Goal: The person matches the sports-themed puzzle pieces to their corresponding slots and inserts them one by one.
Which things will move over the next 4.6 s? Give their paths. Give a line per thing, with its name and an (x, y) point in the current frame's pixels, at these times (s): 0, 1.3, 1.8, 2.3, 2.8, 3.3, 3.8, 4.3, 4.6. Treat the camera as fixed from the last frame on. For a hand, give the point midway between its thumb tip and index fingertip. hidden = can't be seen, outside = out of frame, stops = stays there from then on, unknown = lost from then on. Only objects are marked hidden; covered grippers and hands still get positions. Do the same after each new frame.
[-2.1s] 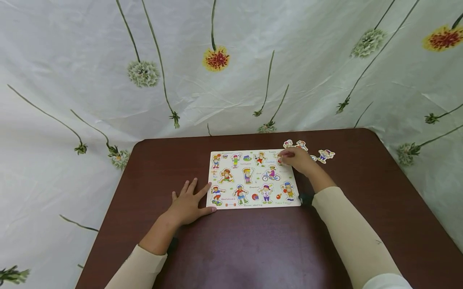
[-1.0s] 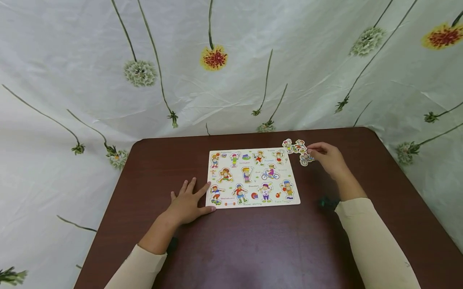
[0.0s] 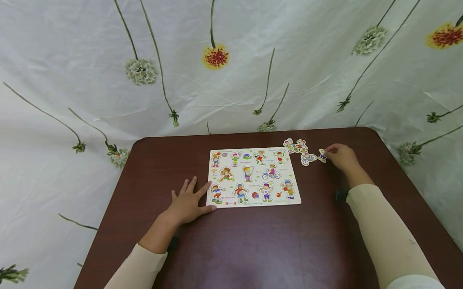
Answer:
puzzle piece of athlete in purple shorts: (323, 155) (326, 153) (320, 158) (304, 164) (290, 172) (279, 181) (268, 189) stops
right hand: (316, 152) (318, 150) (312, 155) (296, 163) (281, 172) (269, 179) (260, 188) (257, 192) (256, 191)

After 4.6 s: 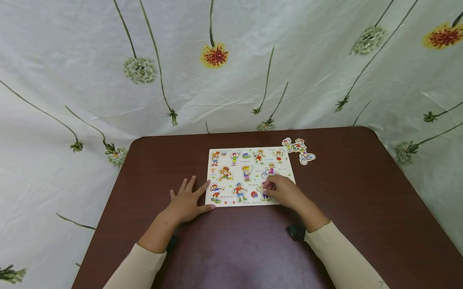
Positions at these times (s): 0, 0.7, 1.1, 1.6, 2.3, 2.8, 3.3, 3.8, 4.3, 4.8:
right hand: (255, 191) (255, 191) (255, 191) (255, 190) (267, 173) (282, 164) (293, 157) stops

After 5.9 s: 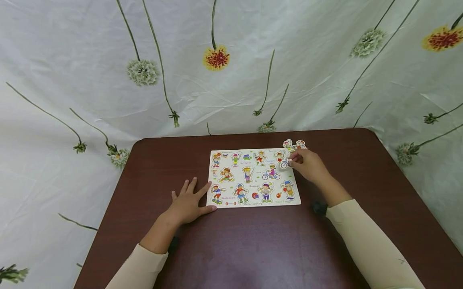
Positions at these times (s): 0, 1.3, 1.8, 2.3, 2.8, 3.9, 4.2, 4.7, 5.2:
cyclist puzzle piece: (288, 161) (270, 173) stops
right hand: (280, 161) (261, 173) (261, 173) (262, 170) (267, 164) (284, 146) (281, 145) stops

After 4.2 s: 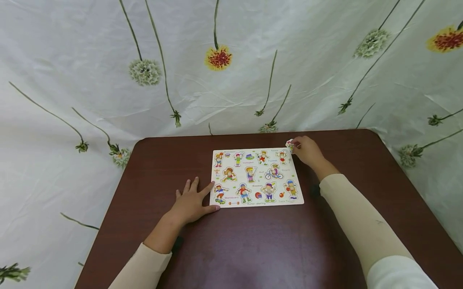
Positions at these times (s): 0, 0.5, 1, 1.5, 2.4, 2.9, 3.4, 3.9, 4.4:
puzzle piece of child in green shirt: (291, 146) (291, 146) (290, 146) (290, 144) (272, 144) (260, 146) (247, 150) (239, 155) (238, 159)
right hand: (283, 145) (283, 146) (282, 146) (281, 143) (262, 144) (251, 147) (239, 150) (231, 155) (229, 158)

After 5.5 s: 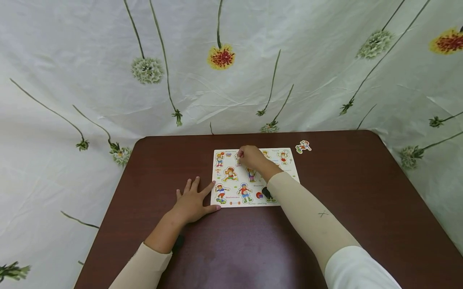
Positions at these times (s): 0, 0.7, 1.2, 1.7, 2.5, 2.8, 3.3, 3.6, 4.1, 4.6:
skateboarder puzzle piece: (303, 146) (303, 146) (303, 146) (303, 146) (303, 146) (303, 146) (303, 147) (302, 147) (302, 147) (293, 151)
right hand: (230, 159) (234, 149) (250, 145) (271, 140) (293, 139) (296, 141) (296, 143) (295, 145) (294, 144) (285, 148)

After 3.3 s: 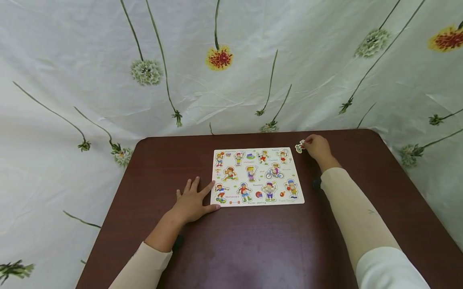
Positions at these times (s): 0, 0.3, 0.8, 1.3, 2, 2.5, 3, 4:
skateboarder puzzle piece: (302, 146) (301, 147) (301, 146) (291, 150) (264, 168) (238, 181) (223, 191) (221, 193)
right hand: (295, 143) (295, 144) (293, 143) (284, 147) (254, 164) (229, 176) (214, 186) (211, 190)

